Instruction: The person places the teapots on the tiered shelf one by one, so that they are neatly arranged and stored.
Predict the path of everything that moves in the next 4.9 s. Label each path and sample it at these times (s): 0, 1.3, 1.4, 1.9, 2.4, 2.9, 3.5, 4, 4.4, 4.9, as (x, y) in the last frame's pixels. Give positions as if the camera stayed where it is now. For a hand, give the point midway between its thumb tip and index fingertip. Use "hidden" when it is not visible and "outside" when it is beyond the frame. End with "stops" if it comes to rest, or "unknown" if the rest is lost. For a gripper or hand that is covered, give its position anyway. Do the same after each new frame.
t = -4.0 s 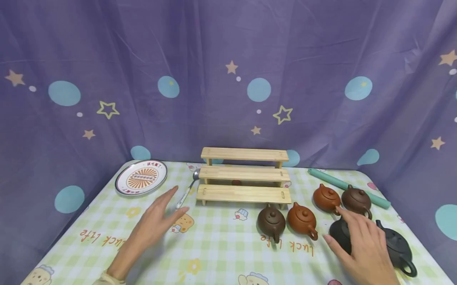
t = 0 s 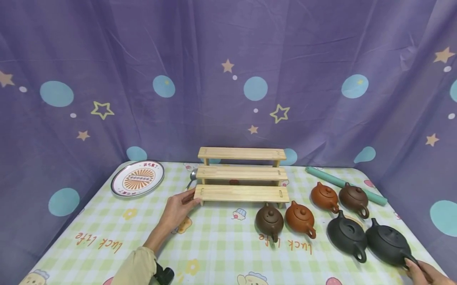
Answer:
black teapot with knobbed lid: hidden (377, 217) (376, 215) (360, 199) (343, 189) (331, 181) (313, 173) (298, 169) (286, 164) (272, 159)

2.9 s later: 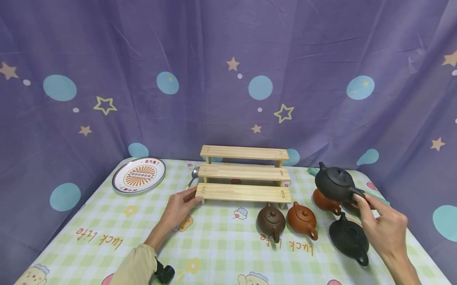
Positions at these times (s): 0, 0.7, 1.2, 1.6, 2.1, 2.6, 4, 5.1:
black teapot with knobbed lid: (335, 183) (317, 175) (302, 170) (289, 165) (276, 160) (266, 156) (247, 149) (234, 146)
right hand: (354, 196) (333, 187) (315, 180) (302, 173) (288, 166) (278, 162) (258, 157) (242, 152)

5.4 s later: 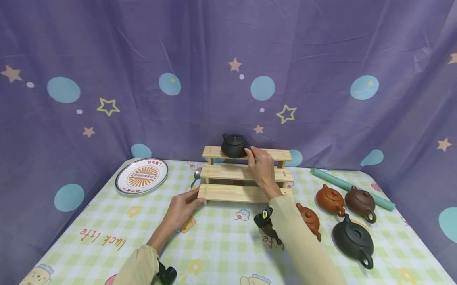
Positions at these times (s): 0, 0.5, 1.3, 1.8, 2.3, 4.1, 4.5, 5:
right hand: (242, 154) (240, 153) (241, 153) (254, 157) (269, 162) (336, 214) (354, 225) (369, 235)

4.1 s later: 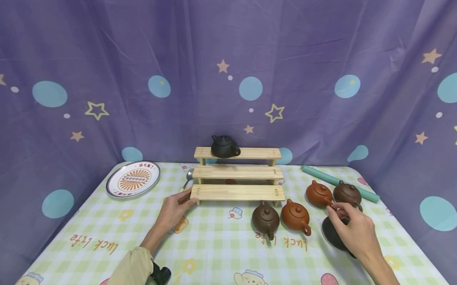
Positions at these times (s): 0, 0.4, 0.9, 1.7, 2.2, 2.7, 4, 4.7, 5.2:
black teapot with flat lid: (335, 232) (335, 232) (335, 232) (335, 232) (341, 231) (341, 231) (347, 225) (340, 208) (322, 190)
right hand: (323, 208) (341, 218) (355, 227) (350, 245) (346, 252) (348, 255) (358, 243) (352, 227) (336, 206)

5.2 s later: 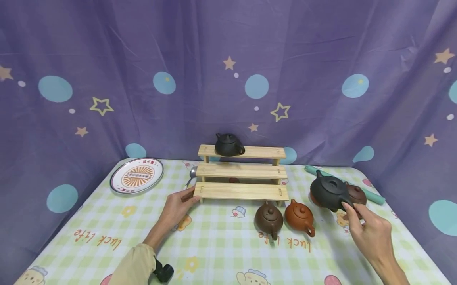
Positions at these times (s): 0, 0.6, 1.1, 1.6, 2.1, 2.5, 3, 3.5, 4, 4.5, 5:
black teapot with flat lid: (330, 192) (312, 173) (301, 164) (293, 157) (285, 153) (278, 149) (272, 147) (267, 146) stops
right hand: (341, 208) (323, 191) (311, 178) (301, 170) (291, 164) (285, 160) (280, 158) (274, 156) stops

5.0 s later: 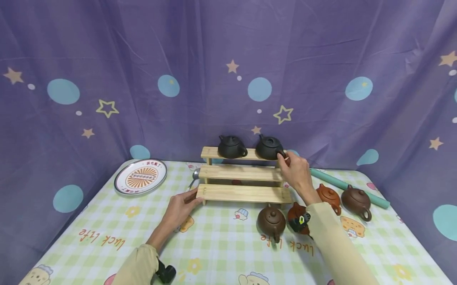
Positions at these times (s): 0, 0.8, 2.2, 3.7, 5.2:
right hand: (275, 157) (290, 171) (308, 213) (306, 238) (311, 233)

